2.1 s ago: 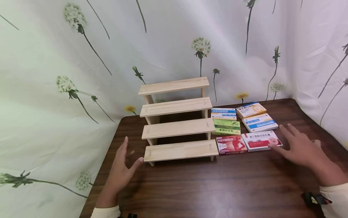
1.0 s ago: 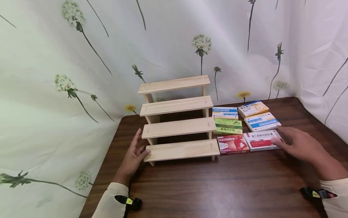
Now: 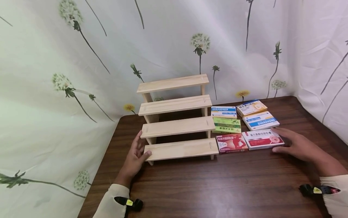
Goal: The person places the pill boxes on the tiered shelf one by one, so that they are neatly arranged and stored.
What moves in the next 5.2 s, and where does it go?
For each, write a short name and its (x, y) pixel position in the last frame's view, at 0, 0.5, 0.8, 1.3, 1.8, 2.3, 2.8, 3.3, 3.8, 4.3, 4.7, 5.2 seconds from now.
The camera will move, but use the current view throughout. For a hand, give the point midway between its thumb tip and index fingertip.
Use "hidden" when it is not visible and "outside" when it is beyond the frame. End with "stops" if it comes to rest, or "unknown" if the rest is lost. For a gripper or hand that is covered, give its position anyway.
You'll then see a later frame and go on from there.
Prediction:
white and red pill box: (263, 139) (263, 139) (263, 139) (263, 139) (264, 140) (267, 140) (269, 136) (265, 130) (259, 116) (252, 105) (245, 98) (233, 93)
right hand: (264, 139) (264, 139) (264, 139) (265, 139) (266, 138) (269, 140) (272, 136) (268, 129) (261, 115) (254, 104) (246, 97) (235, 90)

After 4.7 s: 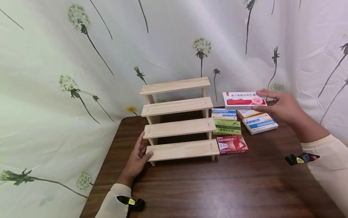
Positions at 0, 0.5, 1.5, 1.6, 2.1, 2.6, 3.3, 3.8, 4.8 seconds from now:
white and red pill box: (245, 100) (234, 95) (203, 88) (199, 88) (179, 89) (166, 88) (158, 85) stops
right hand: (246, 99) (235, 92) (204, 87) (201, 87) (181, 88) (167, 87) (159, 84) stops

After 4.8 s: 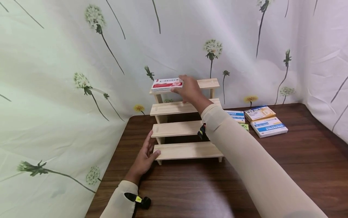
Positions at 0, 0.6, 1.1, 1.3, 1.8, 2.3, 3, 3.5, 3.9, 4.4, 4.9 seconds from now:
right hand: (168, 82) (170, 84) (178, 86) (180, 91) (190, 98) (206, 105) (230, 118) (237, 133) (240, 137) stops

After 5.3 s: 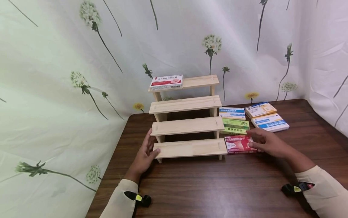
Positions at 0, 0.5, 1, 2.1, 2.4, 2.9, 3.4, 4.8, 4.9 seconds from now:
red pill box: (240, 144) (241, 144) (241, 144) (242, 144) (242, 144) (243, 145) (243, 143) (251, 128) (250, 126)
right hand: (240, 137) (240, 137) (240, 139) (240, 146) (241, 145) (240, 145) (241, 145) (250, 130) (250, 128)

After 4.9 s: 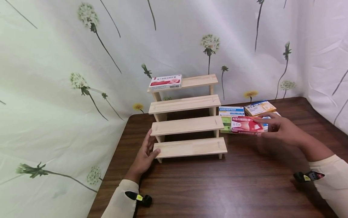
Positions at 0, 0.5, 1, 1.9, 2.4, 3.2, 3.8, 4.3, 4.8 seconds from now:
red pill box: (247, 125) (248, 115) (249, 103) (233, 86) (219, 78) (203, 76) (198, 78) stops
right hand: (249, 127) (250, 118) (250, 106) (233, 88) (219, 80) (203, 76) (197, 77) stops

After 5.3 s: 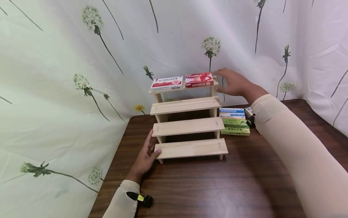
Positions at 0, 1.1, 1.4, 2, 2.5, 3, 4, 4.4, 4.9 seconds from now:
right hand: (207, 81) (224, 107) (228, 112) (234, 122) (234, 125) stops

